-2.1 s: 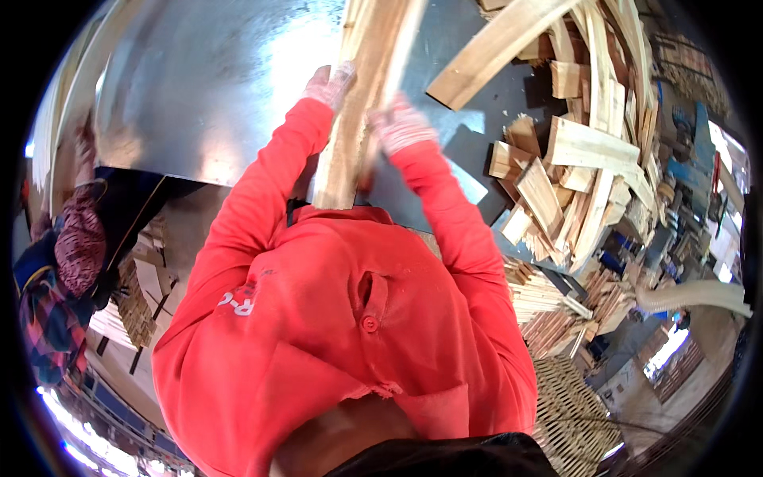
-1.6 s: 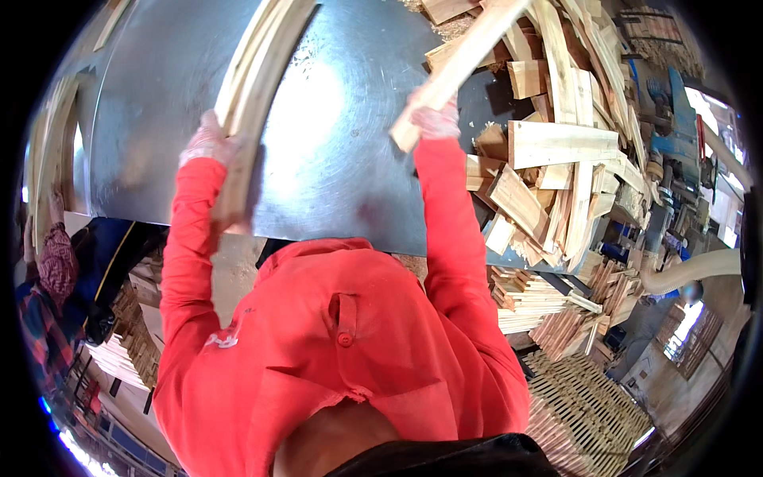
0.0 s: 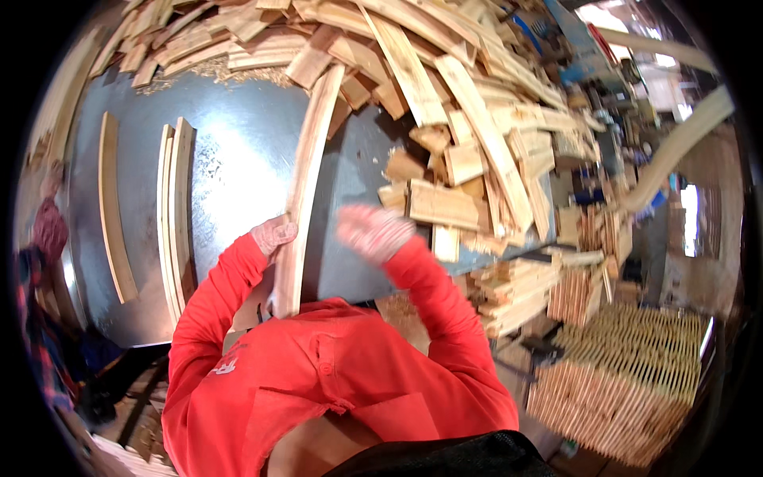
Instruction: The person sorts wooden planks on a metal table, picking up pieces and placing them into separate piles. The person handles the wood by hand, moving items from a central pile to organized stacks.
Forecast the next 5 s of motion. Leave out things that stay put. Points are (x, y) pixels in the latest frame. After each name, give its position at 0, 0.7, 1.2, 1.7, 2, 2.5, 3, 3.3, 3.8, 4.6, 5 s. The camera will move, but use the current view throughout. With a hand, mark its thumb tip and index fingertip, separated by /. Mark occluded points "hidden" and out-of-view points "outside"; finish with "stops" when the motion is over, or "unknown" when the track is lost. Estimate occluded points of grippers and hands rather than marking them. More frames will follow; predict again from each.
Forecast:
long tan wooden plank: (308, 185) (289, 180) (307, 182) (286, 210) (285, 211) (301, 183) (324, 183) (222, 225) (240, 226) (207, 265) (207, 265)
grained wooden plank: hidden (421, 39) (298, 202) (266, 228) (265, 213) (283, 183) (304, 182) (213, 221) (250, 223) (218, 265) (218, 265)
wide pinkish wooden plank: hidden (348, 33) (348, 33) (294, 202) (289, 211) (300, 187) (314, 192) (227, 225) (255, 219) (234, 262) (234, 262)
yellowish wooden plank: hidden hidden (409, 68) (409, 68) (409, 68) (409, 68) (409, 68) (378, 88) (258, 204) (214, 253) (214, 253)
wide knotty wooden plank: hidden hidden hidden hidden hidden hidden (478, 118) (478, 118) (478, 118) (336, 194) (307, 189)
pale knotty wooden plank: hidden hidden hidden hidden hidden hidden hidden hidden hidden (496, 169) (477, 144)
left hand: (295, 226)/(303, 223) (283, 231)/(272, 219) (311, 195)/(309, 190) (294, 212)/(293, 211) (296, 228)/(290, 218) (306, 217)/(296, 209) (307, 198)/(307, 196) (218, 236)/(214, 233) (257, 217)/(242, 224) (232, 235)/(231, 217) (312, 203)/(304, 191)
right hand: (345, 227)/(344, 203) (397, 67)/(429, 39) (326, 225)/(329, 204) (304, 225)/(314, 174) (413, 38)/outside (389, 71)/(404, 39) (337, 135)/(368, 86) (351, 128)/(375, 98) (318, 203)/(331, 185) (342, 246)/(334, 210) (449, 166)/(477, 146)

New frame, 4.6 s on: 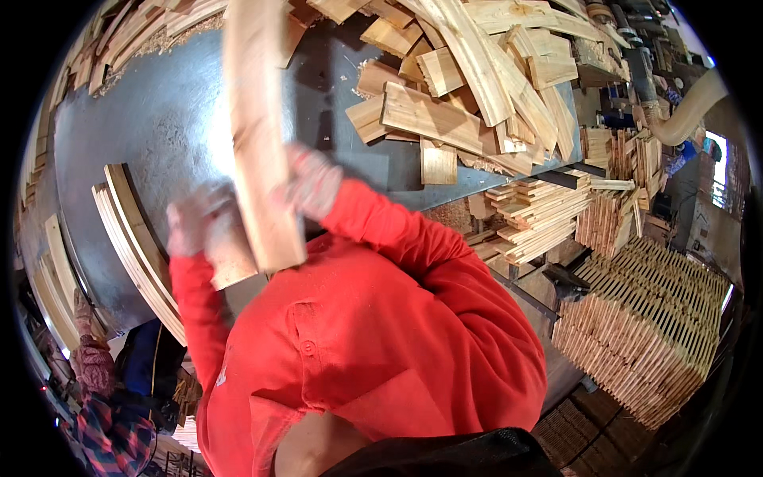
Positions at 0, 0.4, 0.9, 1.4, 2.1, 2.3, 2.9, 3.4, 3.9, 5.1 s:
wide knotty wooden plank: (260, 131) (258, 131) (269, 110) (264, 111) (256, 123) (244, 142) hidden hidden hidden hidden
pale knotty wooden plank: (465, 54) (439, 30) (298, 139) (297, 136) (273, 144) (263, 165) (271, 166) (273, 164) hidden hidden
wide pale wooden plank: hidden hidden (444, 12) (307, 153) (288, 155) (284, 173) (285, 158) (286, 166) (251, 170) hidden
long pale wooden plank: hidden hidden hidden hidden (397, 28) (310, 69) (256, 154) (248, 160) (247, 176) (188, 237)
light tan wooden plank: hidden hidden hidden hidden hidden hidden (565, 98) (516, 81) (253, 175) (227, 180)
left hand: (186, 205)/(191, 184) (265, 143)/(258, 133) (286, 139)/(281, 133) (271, 137)/(272, 134) (262, 145)/(261, 142) (250, 162)/(249, 158) (248, 160)/(253, 157) (235, 163)/(239, 160) (237, 170)/(245, 164) (170, 205)/(137, 218)
right hand: (277, 187)/(264, 149) (416, 64)/(452, 37) (442, 49)/(471, 9) (340, 61)/(332, 16) (269, 44)/(263, 28) (328, 79)/(297, 47) (553, 63)/(578, 88) (471, 132)/(513, 100) (354, 184)/(352, 145) (164, 165)/(194, 142)

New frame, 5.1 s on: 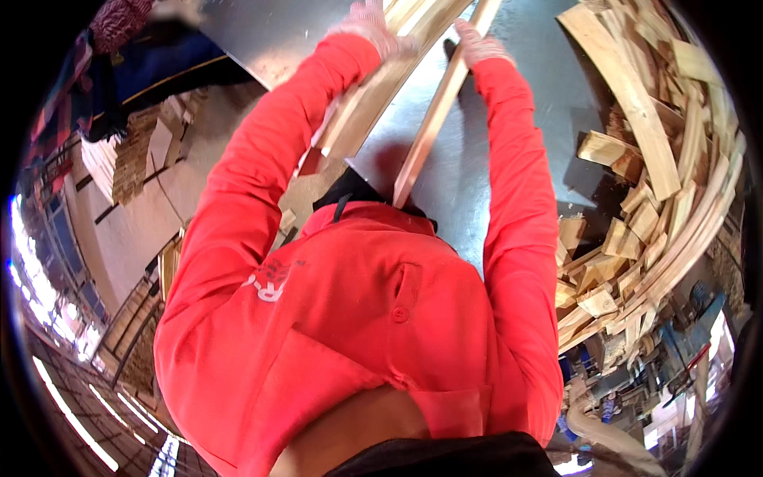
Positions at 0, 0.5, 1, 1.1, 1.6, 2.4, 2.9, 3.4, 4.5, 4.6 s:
long pale wooden plank: (376, 78) (370, 75) (347, 25) (339, 15) outside outside outside hidden hidden hidden
light tan wooden plank: (444, 95) (402, 80) (479, 59) (401, 38) outside outside outside hidden hidden hidden
orange-streaked wooden plank: hidden hidden hidden (492, 56) (492, 56) (456, 33) outside hidden hidden hidden
long cream wooden plank: hidden hidden (620, 55) (620, 55) (580, 27) (417, 11) hidden hidden hidden hidden
reddish grained wooden plank: hidden hidden hidden hidden hidden hidden hidden (625, 64) (393, 46) (389, 53)
left hand: (416, 46)/outside (387, 17)/(377, 3) (352, 43)/outside (341, 42)/outside (269, 40)/(246, 0) (418, 97)/(411, 76) outside unknown
right hand: (453, 20)/(475, 42) (387, 46)/(454, 32) (457, 25)/(496, 22) (395, 6)/(420, 5) (573, 60)/(606, 35) (445, 122)/(482, 95) (510, 141)/(540, 124) (666, 160)/(706, 168) (410, 67)/(445, 10) (425, 69)/outside

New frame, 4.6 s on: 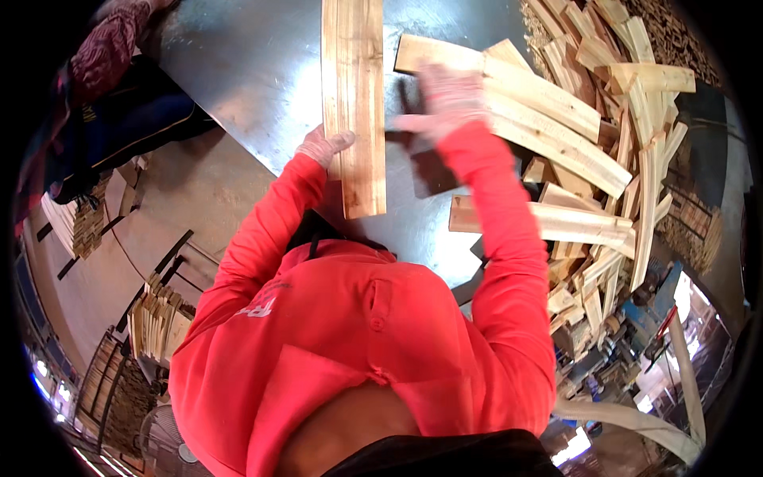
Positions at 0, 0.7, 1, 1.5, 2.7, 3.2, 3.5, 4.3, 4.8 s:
reddish grained wooden plank: (360, 105) (285, 77) (252, 92) (386, 70) (380, 85) (309, 73) (364, 84) hidden hidden
cream knotty wooden plank: (501, 81) (431, 50) (386, 37) (386, 37) (386, 37) hidden hidden hidden hidden
pale grained wooden plank: (548, 137) (548, 137) (500, 88) (400, 98) (397, 104) (414, 112) (414, 112) (493, 108) (311, 17)
smooth tan wooden plank: hidden hidden hidden (549, 122) (434, 100) (481, 135) (378, 82) hidden hidden
left hand: (351, 133)/(352, 123) (279, 139)/(258, 121) (255, 136)/(243, 115) (365, 147)/(333, 98) (332, 116)/(336, 102) (288, 111)/(278, 97) (350, 146)/(316, 107) (460, 74)/(510, 10) (293, 29)/(288, 16)
right hand: (397, 125)/(427, 56) (439, 50)/(420, 27) (501, 101)/(488, 59) (398, 100)/(400, 93) (420, 93)/(420, 95) (494, 111)/(503, 123) (374, 69)/(398, 68) (463, 133)/(488, 65) (533, 226)/(539, 204)

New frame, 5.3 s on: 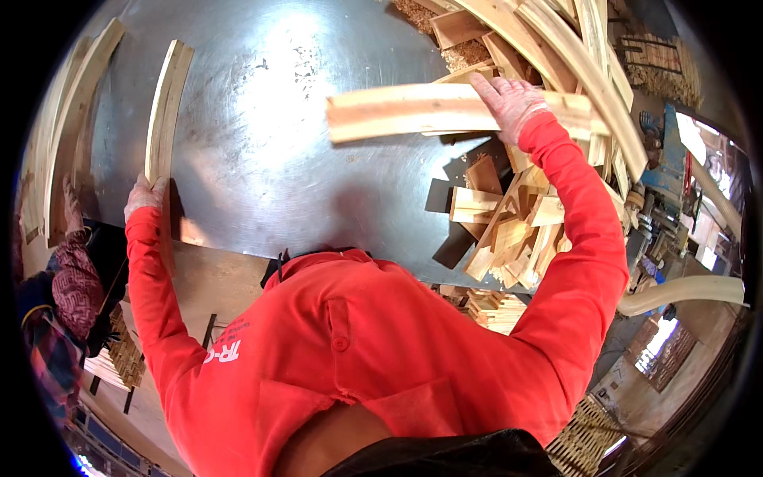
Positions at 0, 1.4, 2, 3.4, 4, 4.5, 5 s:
pale grained wooden plank: (161, 143) (306, 132) (270, 109) (190, 114) (209, 109) stops
red-tipped wooden plank: (465, 111) (316, 137) (281, 110) (201, 114) (224, 110) (224, 110) hidden
slim pale wooden plank: hidden (382, 109) (285, 110) (208, 113) (235, 111) (235, 111) hidden
broad pinkish wooden plank: hidden hidden (463, 5) (454, 66) (342, 108) (375, 109) (329, 145)
pair of pale wooden planks: hidden hidden hidden hidden (610, 71) (529, 43) (444, 119)
left hand: (162, 178)/(147, 176) (312, 176)/(293, 168) (288, 175)/(254, 157) (189, 209)/(154, 181) (338, 160)/(324, 149) (373, 158)/(361, 152) (332, 164)/(322, 163)
right hand: (503, 121)/(475, 74) (361, 120)/(386, 96) (537, 60)/(576, 68) (450, 54)/(432, 29) (596, 94)/(644, 94) (546, 90)/(566, 50) (404, 88)/(408, 87)

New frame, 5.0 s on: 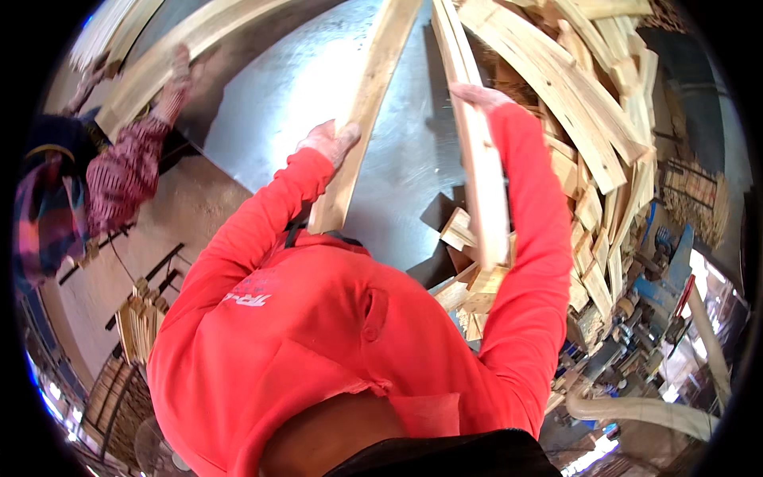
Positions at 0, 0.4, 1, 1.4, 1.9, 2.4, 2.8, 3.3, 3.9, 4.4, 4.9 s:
broad pinkish wooden plank: (361, 113) (331, 122) (328, 90) (334, 82) (275, 78) (291, 66) (257, 71) (266, 31) (277, 41) (277, 41) hidden
pair of pale wooden planks: (475, 125) (359, 111) (346, 92) (348, 80) (283, 71) (298, 67) (263, 71) (272, 34) (281, 45) hidden hidden
light knotty wooden plank: (548, 95) (548, 95) (437, 32) (356, 75) (271, 72) (299, 71) (272, 74) (276, 37) (284, 48) hidden hidden
long pinkish wooden plank: hidden (552, 62) (552, 62) (518, 17) (424, 33) (311, 66) (272, 71) (281, 38) (287, 52) hidden hidden
broad cream wooden plank: hidden hidden hidden hidden (503, 63) (478, 81) (403, 77) (285, 42) (291, 56) hidden hidden
broad tan wooden plank: hidden hidden hidden hidden hidden hidden hidden hidden (460, 106) (397, 162) (224, 60)
left hand: (356, 133)/(348, 132) (340, 119)/(330, 108) (332, 125)/(324, 112) (344, 130)/(304, 93) (259, 113)/(241, 89) (300, 117)/(252, 83) (280, 108)/(237, 74) (233, 105)/(219, 62) (431, 70)/(473, 117) (392, 170)/(398, 148) (203, 112)/(193, 97)
right hand: (451, 91)/(455, 97) (379, 70)/(386, 85) (438, 60)/(458, 21) (440, 25)/outside (390, 53)/(403, 27) (399, 56)/(424, 14) (389, 13)/(391, 36) (551, 36)/(580, 28) (538, 149)/(581, 167) (422, 128)/(467, 131) (525, 307)/(567, 304)

